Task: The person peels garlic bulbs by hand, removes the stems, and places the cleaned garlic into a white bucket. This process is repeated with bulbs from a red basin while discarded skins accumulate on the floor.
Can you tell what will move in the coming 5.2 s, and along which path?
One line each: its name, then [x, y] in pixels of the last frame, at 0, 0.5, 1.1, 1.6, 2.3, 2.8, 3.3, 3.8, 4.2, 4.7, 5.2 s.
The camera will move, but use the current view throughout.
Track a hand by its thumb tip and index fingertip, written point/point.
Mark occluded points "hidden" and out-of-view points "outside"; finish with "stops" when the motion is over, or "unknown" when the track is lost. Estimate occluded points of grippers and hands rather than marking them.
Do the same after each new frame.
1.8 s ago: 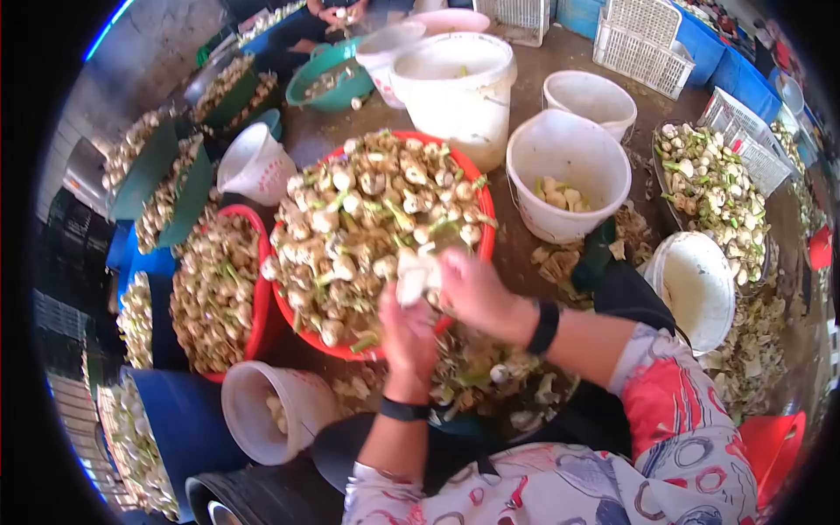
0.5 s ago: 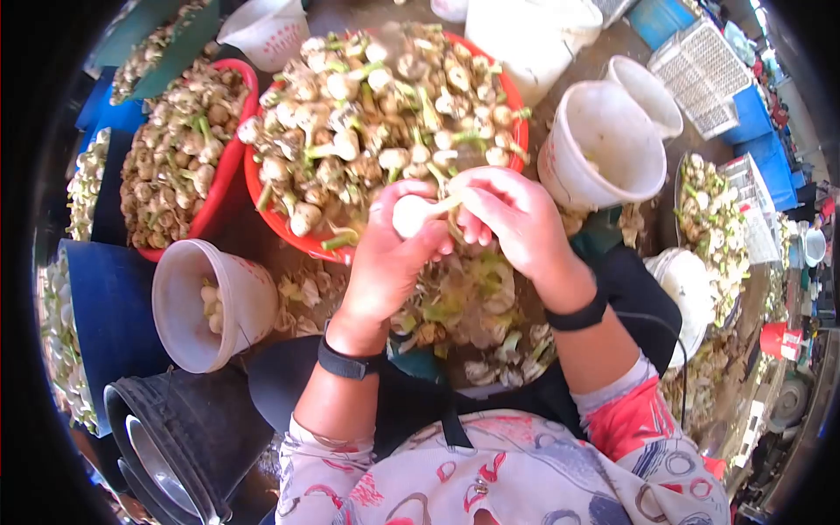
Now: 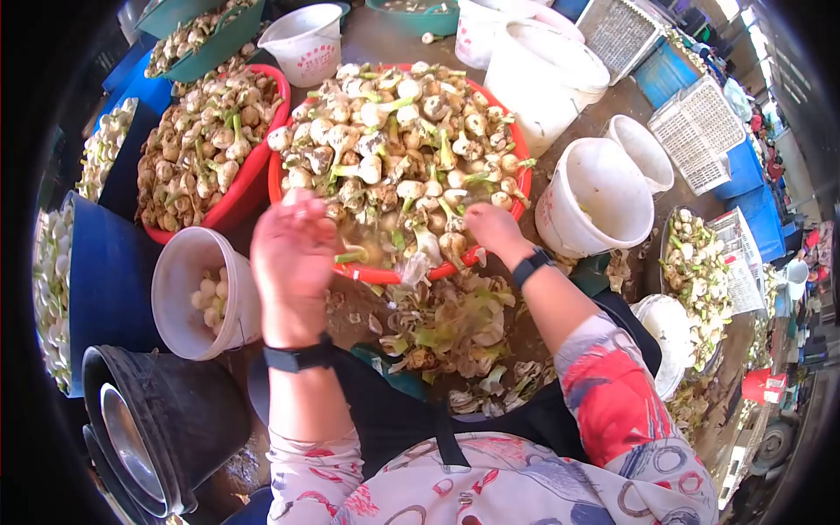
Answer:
garlic bulb with stem: hidden [460, 196] [438, 237] [423, 247] [476, 271] [492, 254] [488, 261] [493, 277] [494, 257] [492, 255] [363, 218]
left hand: [281, 201]/[298, 192] [427, 203]/[418, 188] [427, 224]/[430, 221] [402, 219]/[428, 223] [463, 230]/[476, 242] [485, 255]/[482, 250] [480, 266]/[477, 256] [506, 289]/[499, 269] [511, 269]/[493, 246] [499, 274]/[493, 235] [348, 204]/[369, 196]
right hand: [465, 221]/[471, 220] [471, 181]/[460, 192] [454, 253]/[465, 261] [484, 257]/[487, 256] [494, 241]/[501, 243] [518, 263]/[522, 264] [506, 272]/[509, 275] [509, 269]/[514, 270] [520, 260]/[528, 256] [521, 245]/[514, 243] [533, 216]/[534, 227]

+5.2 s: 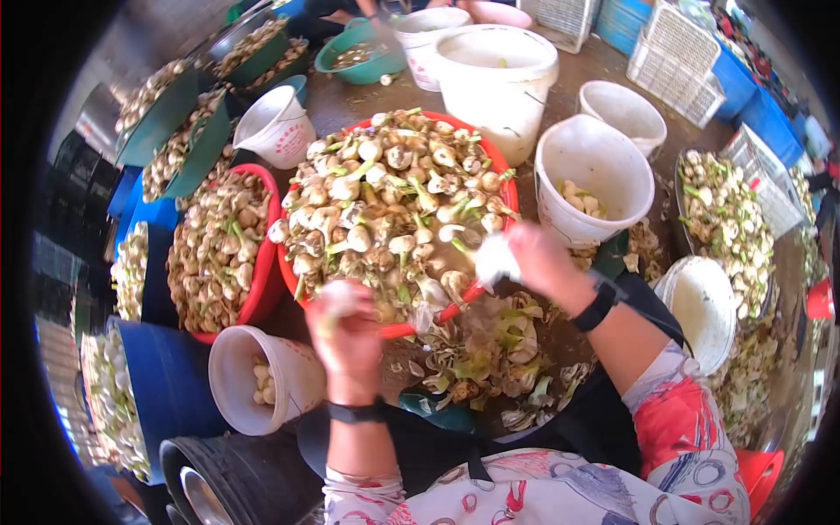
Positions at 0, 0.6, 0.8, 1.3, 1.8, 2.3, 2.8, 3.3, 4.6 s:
garlic bulb with stem: hidden hidden [430, 238] [387, 295] [376, 304] [423, 279] [422, 283] [425, 296] hidden
left hand: [320, 296]/[339, 281] [334, 291]/[348, 281] [371, 276]/[382, 269] [365, 293]/[380, 273] [348, 297]/[375, 280] [384, 265]/[424, 260] [428, 292]/[416, 259] [411, 291]/[430, 265] [385, 289]/[394, 283]
right hand: [505, 239]/[513, 248] [457, 246]/[458, 233] [434, 246]/[432, 218] [411, 289]/[418, 288] [462, 289]/[462, 297] [476, 268]/[474, 274] [461, 302]/[474, 323] [494, 208]/[486, 228] [409, 301]/[421, 303]

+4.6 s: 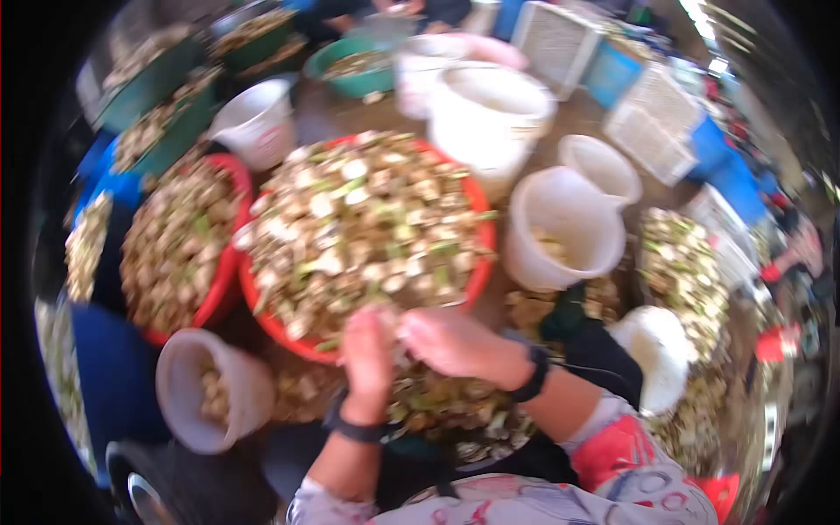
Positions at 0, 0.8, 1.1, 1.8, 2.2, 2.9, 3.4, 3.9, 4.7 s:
garlic bulb with stem: hidden [413, 329] [427, 321] [415, 333] [167, 389] hidden hidden hidden hidden
garlic bulb with stem: hidden hidden hidden hidden hidden [374, 280] [377, 313] [402, 326] [410, 323]
left hand: [372, 320]/[378, 313] [391, 301]/[414, 310] [451, 327]/[432, 310] [402, 323]/[424, 310] [210, 338]/[218, 335] [355, 302]/[378, 309] [371, 322]/[380, 301] [405, 341]/[393, 315] [423, 329]/[421, 308]
right hand: [400, 335]/[411, 338] [450, 329]/[447, 327] [452, 333]/[456, 332] [506, 264]/[496, 277] [425, 319]/[436, 318] [407, 274]/[402, 266] [426, 313]/[423, 307] [429, 323]/[431, 324] [446, 330]/[457, 330]

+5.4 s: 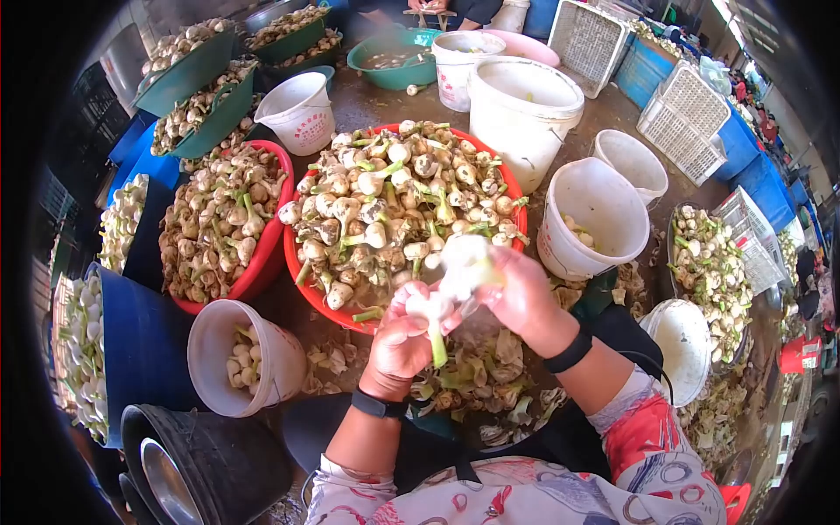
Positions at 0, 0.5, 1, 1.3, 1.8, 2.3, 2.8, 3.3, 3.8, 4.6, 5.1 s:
garlic bulb with stem: [428, 310] [274, 295] hidden hidden hidden hidden hidden hidden hidden hidden hidden
large garlic bulb with stem: hidden hidden hidden [436, 249] [409, 298] [408, 294] [451, 279] [467, 308] [453, 283] [489, 272] [469, 312]
left hand: [420, 324]/[423, 298] [249, 295]/[272, 276] [325, 282]/[332, 273] [367, 274]/[377, 274] [395, 287]/[398, 272] [383, 279]/[413, 273] [451, 282]/[452, 264] [482, 324]/[468, 279] [440, 283]/[448, 263] [464, 294]/[460, 286] [433, 281]/[434, 284]
right hand: [498, 244]/[479, 251] [466, 297]/[466, 306] [442, 280]/[444, 270] [444, 267]/[444, 237] [441, 294]/[436, 286] [479, 300]/[483, 304] [480, 290]/[483, 288] [492, 284]/[494, 285] [505, 262]/[509, 266] [507, 275]/[501, 265] [495, 325]/[485, 313]

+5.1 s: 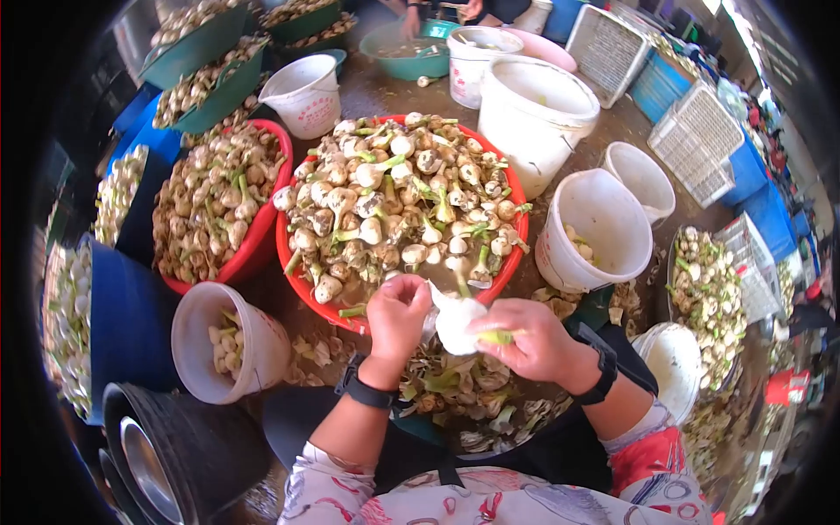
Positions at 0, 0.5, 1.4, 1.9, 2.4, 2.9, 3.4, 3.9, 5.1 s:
large garlic bulb with stem: [459, 325] [462, 321] [428, 307] [413, 304] [382, 327] [496, 245] [615, 193] [568, 197] [582, 229]
left hand: [425, 288]/[426, 290] [443, 292]/[475, 294] [443, 299]/[447, 290] [439, 307]/[419, 278] [449, 339]/[396, 285] [462, 317]/[454, 311] [484, 383]/[481, 354] [471, 375]/[472, 364] [437, 299]/[434, 270]
right hand: [486, 344]/[476, 330] [495, 323]/[485, 307] [499, 306]/[490, 295] [505, 316]/[502, 309] [510, 302]/[517, 302] [514, 272]/[514, 281] [589, 207]/[580, 215] [535, 209]/[530, 221] [469, 295]/[466, 279]

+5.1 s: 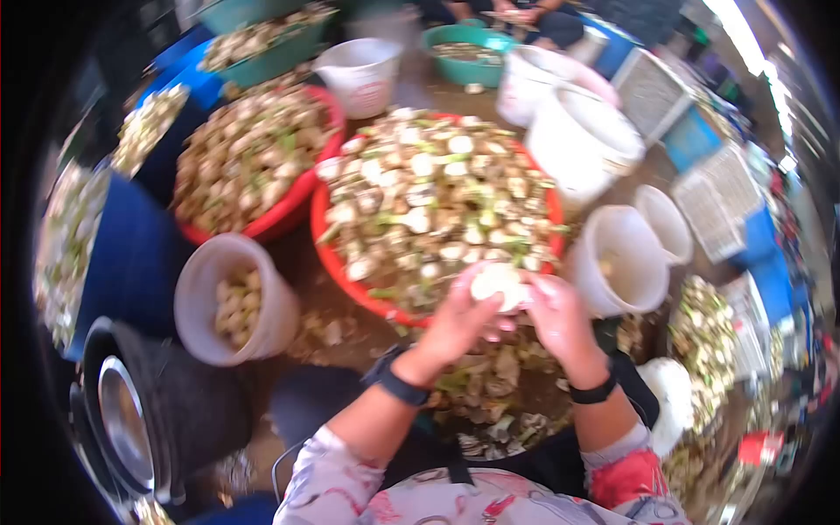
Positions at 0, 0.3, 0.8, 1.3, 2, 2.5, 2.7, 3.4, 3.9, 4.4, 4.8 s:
garlic bulb with stem: [497, 285] [512, 300] [507, 292] [506, 314] [459, 282] [600, 264] hidden hidden hidden hidden hidden
garlic bulb with stem: hidden hidden [510, 276] [510, 276] [510, 276] [510, 276] [509, 273] [479, 266] [512, 299] [508, 304] [502, 315]
left hand: [503, 292]/[497, 266] [523, 317]/[506, 278] [495, 284]/[511, 276] [520, 332]/[518, 296] [442, 263]/[473, 267] [511, 312]/[514, 326] [515, 314]/[517, 317] [482, 258]/[491, 261] [528, 300]/[527, 285] [533, 301]/[528, 290] [525, 325]/[524, 295]
right hand: [527, 295]/[524, 280] [541, 308]/[539, 299] [555, 283]/[551, 286] [534, 313]/[533, 312] [506, 360]/[511, 356] [610, 268]/[595, 260] [519, 250]/[522, 243] [512, 272]/[506, 258] [546, 310]/[552, 308] [546, 312]/[539, 306] [531, 311]/[534, 316]

